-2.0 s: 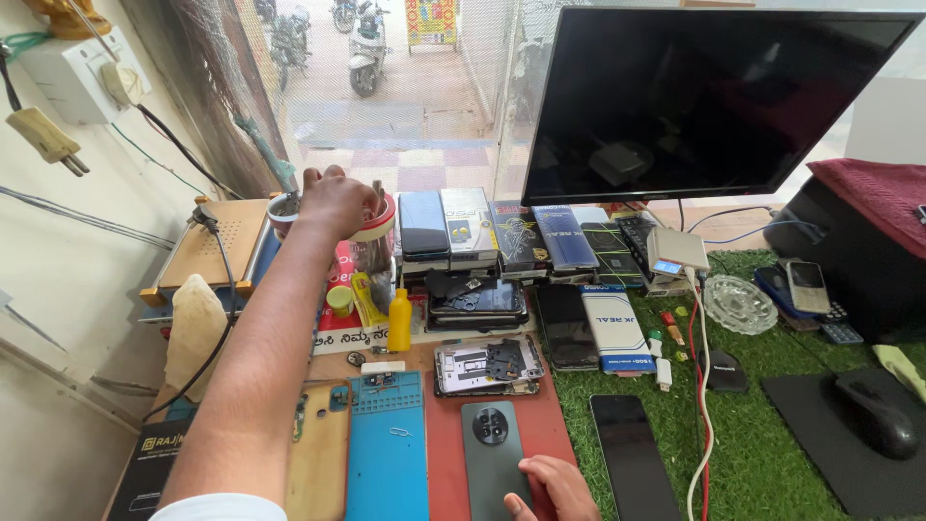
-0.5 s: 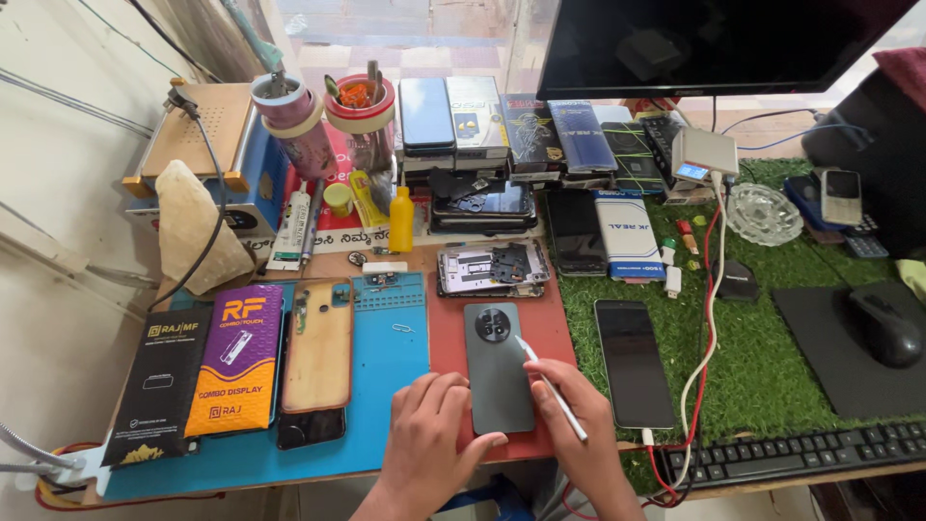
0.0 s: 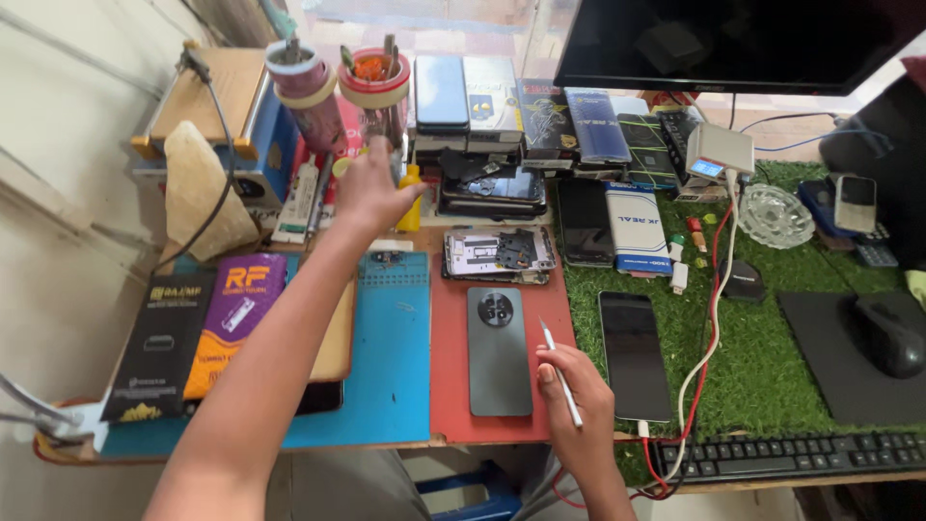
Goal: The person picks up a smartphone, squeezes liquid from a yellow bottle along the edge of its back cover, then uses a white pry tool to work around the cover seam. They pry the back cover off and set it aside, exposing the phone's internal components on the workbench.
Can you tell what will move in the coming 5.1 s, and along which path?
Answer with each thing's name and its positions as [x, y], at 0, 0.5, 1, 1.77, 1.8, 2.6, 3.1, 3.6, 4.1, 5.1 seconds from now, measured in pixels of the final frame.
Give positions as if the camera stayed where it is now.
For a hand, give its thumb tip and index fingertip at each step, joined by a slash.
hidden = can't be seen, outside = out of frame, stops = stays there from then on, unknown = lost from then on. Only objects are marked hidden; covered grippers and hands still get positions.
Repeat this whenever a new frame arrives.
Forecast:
dark green smartphone with round camera: [499, 352] [499, 352] [499, 352] [499, 352] [499, 352] [471, 368] [471, 375] [487, 391] [486, 373] [445, 388]
yellow needle-tip squeeze bottle: [411, 203] [428, 199] [490, 301] [586, 361] [583, 361] [563, 382] [547, 388] [560, 400] [578, 379] [554, 409]
thin white pry tool: [561, 376] [589, 363] [593, 360] [539, 344] stops
left hand: [425, 185]/[386, 150] [443, 201]/[410, 158] [506, 308]/[479, 276] [500, 401]/[489, 313] [497, 405]/[484, 312] [482, 349]/[450, 285] [486, 349]/[473, 319] [481, 411]/[486, 379] [465, 403]/[475, 384] [439, 387]/[418, 363]
right hand: [545, 367]/[544, 353] [569, 357]/[568, 338] [601, 371]/[586, 345] [563, 366]/[585, 336] [561, 367]/[582, 338] [534, 374]/[550, 367] [507, 389]/[530, 376] [528, 389]/[551, 377] [561, 359]/[575, 361] [543, 420]/[558, 380]

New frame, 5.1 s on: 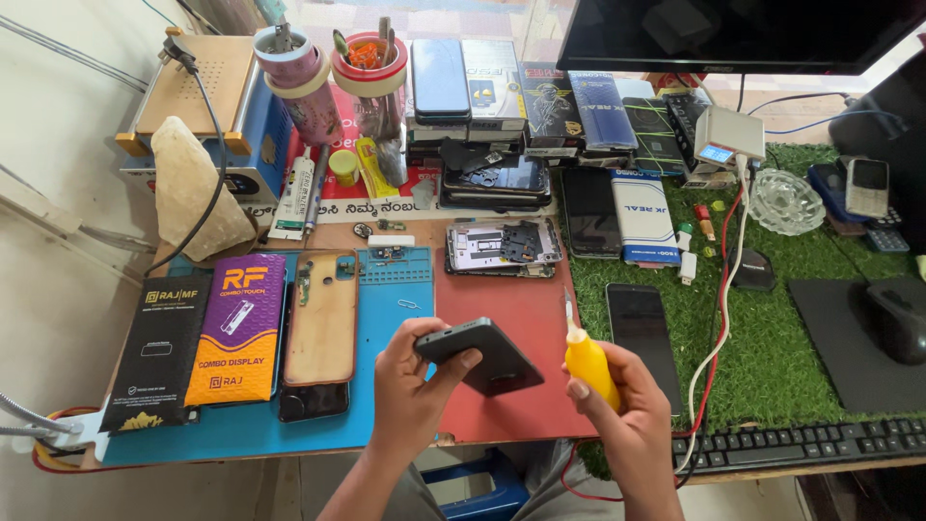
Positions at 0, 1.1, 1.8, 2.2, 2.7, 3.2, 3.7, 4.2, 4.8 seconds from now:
dark green smartphone with round camera: [485, 355] [509, 372] [515, 378] [522, 378] [526, 378] [532, 380] stops
yellow needle-tip squeeze bottle: [590, 370] [663, 449] [668, 447] [672, 448] [683, 452] [697, 454] stops
left hand: [475, 356]/[453, 334] [517, 376]/[503, 351] [526, 383]/[509, 358] [531, 383]/[514, 361] [536, 384]/[519, 361] stops
right hand: [576, 383]/[586, 347] [660, 460]/[661, 422] [675, 462]/[667, 423] [679, 462]/[669, 427] [688, 465]/[679, 427] [694, 466]/[689, 431] [705, 467]/[695, 426] stops

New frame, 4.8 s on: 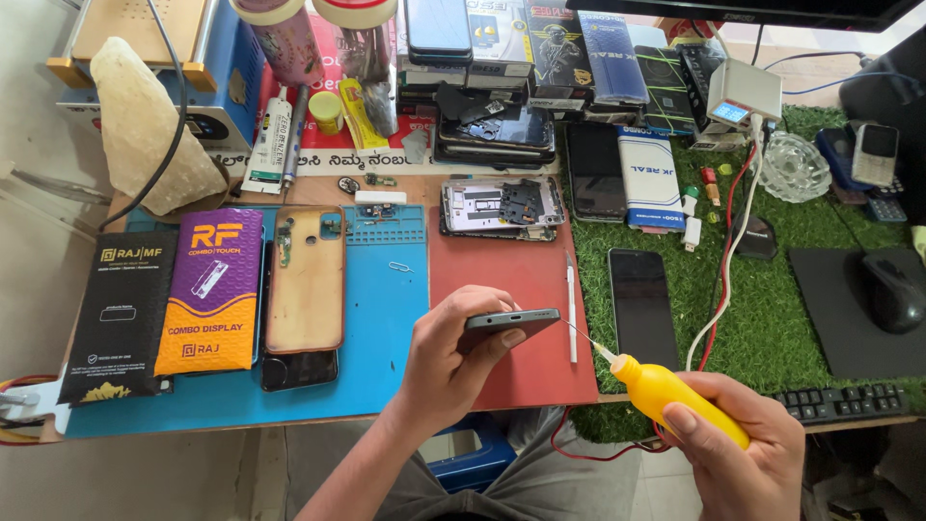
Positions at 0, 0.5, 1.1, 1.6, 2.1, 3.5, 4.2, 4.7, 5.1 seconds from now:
dark green smartphone with round camera: [511, 327] [516, 363] [527, 375] [524, 372] [523, 368] [525, 362] [521, 354] stops
yellow needle-tip squeeze bottle: [676, 404] [654, 389] [649, 382] [650, 386] [650, 386] [656, 398] [659, 402] [660, 407] [663, 410]
left hand: [519, 335]/[502, 310] [501, 318]/[493, 296] [512, 324]/[504, 303] [508, 320]/[498, 299] [508, 315]/[500, 297] [504, 309]/[498, 290] [500, 302]/[496, 286] stops
right hand: [681, 414]/[672, 381] [668, 396]/[647, 369] [658, 388]/[644, 364] [657, 393]/[643, 366] [658, 393]/[642, 368] [663, 403]/[648, 378] [668, 409]/[649, 383] [667, 415]/[652, 387] [669, 419]/[653, 392]

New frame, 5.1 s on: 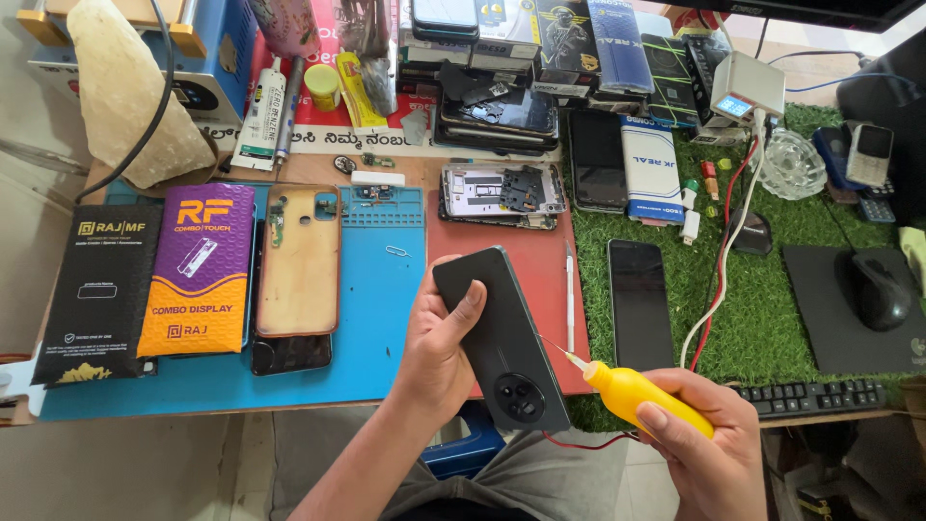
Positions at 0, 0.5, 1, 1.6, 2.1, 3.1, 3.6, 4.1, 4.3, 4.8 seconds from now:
dark green smartphone with round camera: [502, 339] [497, 335] [496, 331] [491, 325] [484, 317] [469, 307] [465, 302] stops
yellow needle-tip squeeze bottle: [645, 402] [647, 409] [649, 413] [653, 423] [655, 430] [661, 438] [661, 438] [651, 434] [648, 435] [642, 434]
left hand: [477, 285]/[477, 271] [470, 280]/[474, 264] [468, 278]/[470, 260] [455, 271]/[460, 257] [444, 263]/[446, 244] [427, 256]/[426, 235] [419, 252]/[422, 236] [416, 254]/[420, 236] stops
right hand: [651, 412]/[636, 385] [651, 417]/[638, 386] [651, 422]/[637, 390] [656, 436]/[642, 400] [660, 443]/[644, 410] [666, 451]/[653, 417] [666, 451]/[652, 417] [656, 450]/[645, 415] [652, 449]/[642, 416] [645, 447]/[635, 416]

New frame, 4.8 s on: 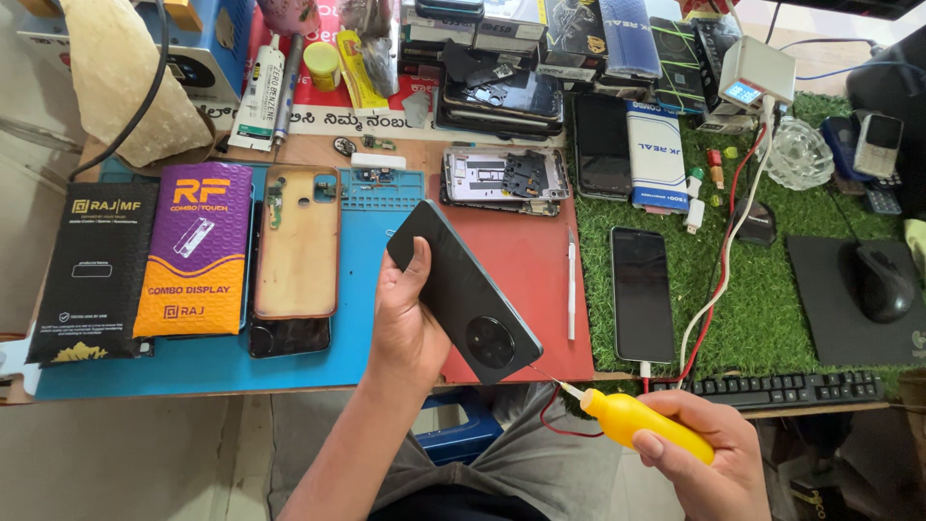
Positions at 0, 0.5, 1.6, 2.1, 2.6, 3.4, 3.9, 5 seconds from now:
dark green smartphone with round camera: [464, 292] [463, 291] [462, 287] [455, 279] [463, 282] [534, 318] [534, 342] [494, 288]
yellow needle-tip squeeze bottle: [644, 427] [639, 426] [621, 425] [636, 372] [547, 371] [666, 371] [654, 374] [617, 394]
left hand: [419, 244]/[421, 224] [418, 242]/[420, 222] [416, 238]/[416, 217] [405, 233]/[398, 219] [412, 236]/[410, 229] [491, 314]/[474, 257] [530, 364]/[547, 296] [522, 314]/[485, 229]
right hand: [647, 440]/[637, 409] [640, 440]/[633, 409] [622, 440]/[618, 411] [611, 395]/[606, 354] [490, 370]/[518, 352] [612, 350]/[639, 338] [599, 365]/[645, 331] [610, 406]/[627, 371]

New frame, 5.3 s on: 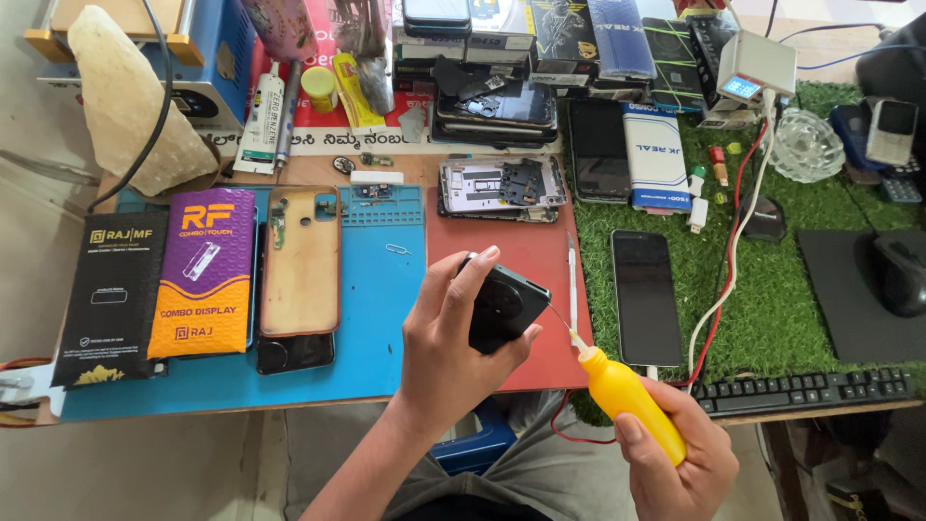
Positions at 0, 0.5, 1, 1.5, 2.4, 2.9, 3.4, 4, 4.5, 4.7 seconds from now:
dark green smartphone with round camera: [503, 305] [504, 306] [494, 349] [502, 348] stops
yellow needle-tip squeeze bottle: [632, 405] [637, 410] [611, 364] [592, 344] [592, 334] [589, 333] [591, 348] [588, 344] [588, 358] [588, 364]
left hand: [533, 330]/[491, 251] [535, 330]/[494, 249] [513, 305]/[469, 263] [515, 306]/[475, 266] stops
right hand: [629, 419]/[641, 382] [635, 425]/[645, 387] [607, 384]/[615, 342] [581, 349]/[589, 320] [579, 337]/[589, 311] [576, 339]/[588, 313] [578, 352]/[588, 324] [576, 348]/[588, 321] [577, 362]/[586, 336] [576, 368]/[585, 342]

